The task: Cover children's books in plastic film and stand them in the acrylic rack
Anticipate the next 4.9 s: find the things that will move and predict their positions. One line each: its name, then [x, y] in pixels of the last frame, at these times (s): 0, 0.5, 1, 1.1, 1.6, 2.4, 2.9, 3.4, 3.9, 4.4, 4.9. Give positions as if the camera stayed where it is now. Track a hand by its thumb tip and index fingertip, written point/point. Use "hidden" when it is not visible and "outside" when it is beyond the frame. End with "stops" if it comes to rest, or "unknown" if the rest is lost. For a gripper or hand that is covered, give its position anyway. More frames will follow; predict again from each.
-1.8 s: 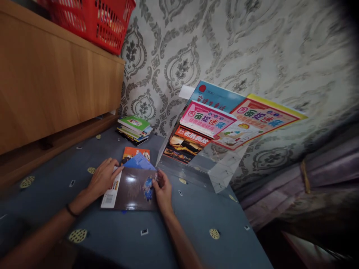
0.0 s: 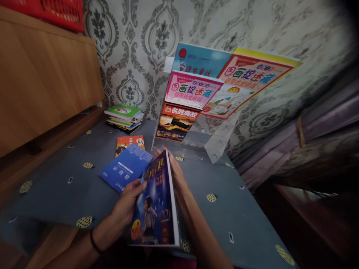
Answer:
dark blue storybook with gold title: [155, 203] [155, 167] [153, 170] [152, 169] [147, 172] [168, 162] [181, 121] [189, 120] [179, 125] [176, 129] [176, 130]
left hand: [150, 183]/[150, 181] [147, 159]/[137, 150] [142, 174]/[138, 170] [142, 176]/[138, 169] [144, 175]/[144, 170] [158, 164]/[154, 162] [164, 126]/[159, 115] [167, 125]/[163, 117] [164, 130]/[162, 123] [163, 131]/[162, 125] [162, 133]/[163, 129]
right hand: [170, 153]/[162, 149] [163, 170]/[158, 163] [165, 180]/[162, 169] [165, 179]/[163, 167] [166, 183]/[160, 171] [180, 172]/[179, 163] [193, 135]/[194, 124] [202, 128]/[198, 126] [192, 133]/[188, 131] [187, 135]/[185, 135] [187, 137]/[186, 137]

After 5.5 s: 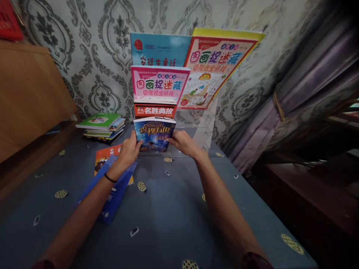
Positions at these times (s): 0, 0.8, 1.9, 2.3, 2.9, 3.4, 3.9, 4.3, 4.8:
left hand: [141, 141]/[140, 135] [139, 142]/[137, 138] [138, 142]/[135, 136] [138, 141]/[135, 138] [137, 141]/[136, 138] [135, 141]/[131, 134] [116, 166]/[118, 159] [117, 168]/[115, 163] [119, 168]/[122, 164]
right hand: [167, 139]/[165, 139] [165, 142]/[164, 142] [164, 140]/[167, 143] [164, 140]/[167, 143] [164, 141]/[167, 143] [165, 139]/[169, 143] [164, 140]/[170, 149] [160, 140]/[165, 152] [152, 142]/[149, 141]

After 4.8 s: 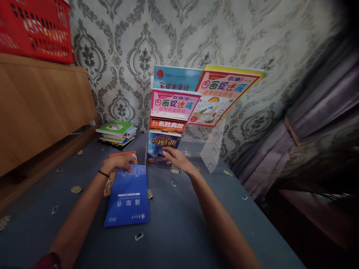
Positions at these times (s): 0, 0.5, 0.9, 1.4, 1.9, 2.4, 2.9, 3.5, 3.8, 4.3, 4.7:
thin blue booklet with white lettering: [128, 194] [143, 189] [158, 206] [159, 210] [158, 212] [160, 214] [161, 212] [164, 196] [165, 192] [165, 196] [162, 195]
left hand: [129, 172]/[132, 169] [145, 161]/[139, 164] [142, 183]/[136, 187] [146, 181]/[146, 177] [148, 194]/[151, 187] [158, 196]/[156, 186] [163, 195]/[155, 184] [162, 201]/[161, 185] [158, 199]/[158, 183] [170, 207]/[166, 188] [147, 184]/[150, 179]
right hand: [161, 152]/[158, 151] [155, 156]/[151, 155] [157, 158]/[153, 155] [157, 159]/[153, 157] [156, 163]/[152, 160] [157, 183]/[151, 177] [172, 198]/[173, 195] [166, 187]/[161, 181] [155, 194]/[154, 177] [178, 197]/[178, 185] [177, 197]/[179, 186]

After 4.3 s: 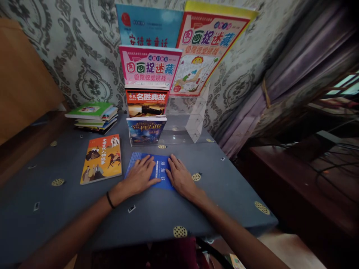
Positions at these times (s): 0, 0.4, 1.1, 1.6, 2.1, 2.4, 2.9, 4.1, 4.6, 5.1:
thin blue booklet with white lettering: [154, 171] [151, 170] [152, 171] [149, 170] [150, 170] [151, 171] [155, 171] [155, 168] [154, 167] [166, 147]
left hand: [160, 179]/[155, 164] [135, 163]/[138, 159] [128, 159]/[133, 156] [132, 164]/[134, 159] [134, 164]/[135, 159] [141, 163]/[141, 155] [143, 167]/[139, 160] [144, 167]/[144, 159] [147, 160]/[145, 159] [140, 162]/[151, 155]
right hand: [166, 169]/[166, 159] [166, 169]/[167, 159] [126, 193]/[120, 183] [156, 174]/[151, 163] [166, 195]/[156, 182] [168, 204]/[158, 196] [173, 190]/[168, 182] [162, 158]/[162, 150] [162, 158]/[161, 150] [185, 143]/[175, 143]

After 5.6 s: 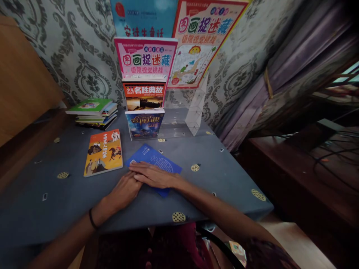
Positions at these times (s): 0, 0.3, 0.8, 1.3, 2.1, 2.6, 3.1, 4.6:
thin blue booklet with white lettering: [154, 167] [153, 172] [153, 171] [152, 170] [153, 168] [153, 168] [155, 169] [149, 154]
left hand: [138, 182]/[148, 178] [139, 182]/[152, 175] [138, 174]/[141, 166] [137, 173]/[139, 166] [133, 177]/[143, 168] [135, 174]/[145, 164] [142, 185]/[142, 163] [131, 152]/[133, 154]
right hand: [137, 174]/[129, 168] [140, 157]/[138, 150] [150, 157]/[145, 149] [152, 177]/[150, 163] [156, 209]/[146, 196] [154, 200]/[148, 183] [153, 196]/[147, 180] [172, 161]/[159, 155]

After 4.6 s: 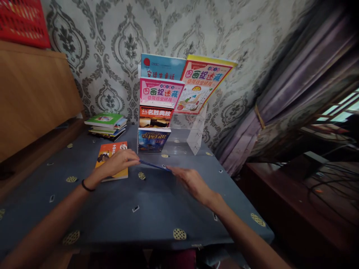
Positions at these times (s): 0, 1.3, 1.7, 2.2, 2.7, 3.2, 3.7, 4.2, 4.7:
thin blue booklet with white lettering: [155, 166] [153, 143] [152, 146] [146, 147] [152, 147] [152, 150] [154, 135] [154, 134] [152, 137]
left hand: [140, 162]/[140, 164] [146, 156]/[145, 158] [149, 163]/[148, 164] [150, 167]/[148, 173] [136, 158]/[133, 159] [135, 151]/[136, 149] [141, 137]/[140, 140] stops
right hand: [175, 174]/[164, 168] [158, 172]/[155, 173] [156, 172]/[153, 173] [160, 172]/[159, 171] [169, 168]/[167, 172] [178, 153]/[172, 153] [167, 137]/[165, 139] [167, 136]/[165, 137] [166, 137]/[163, 137]

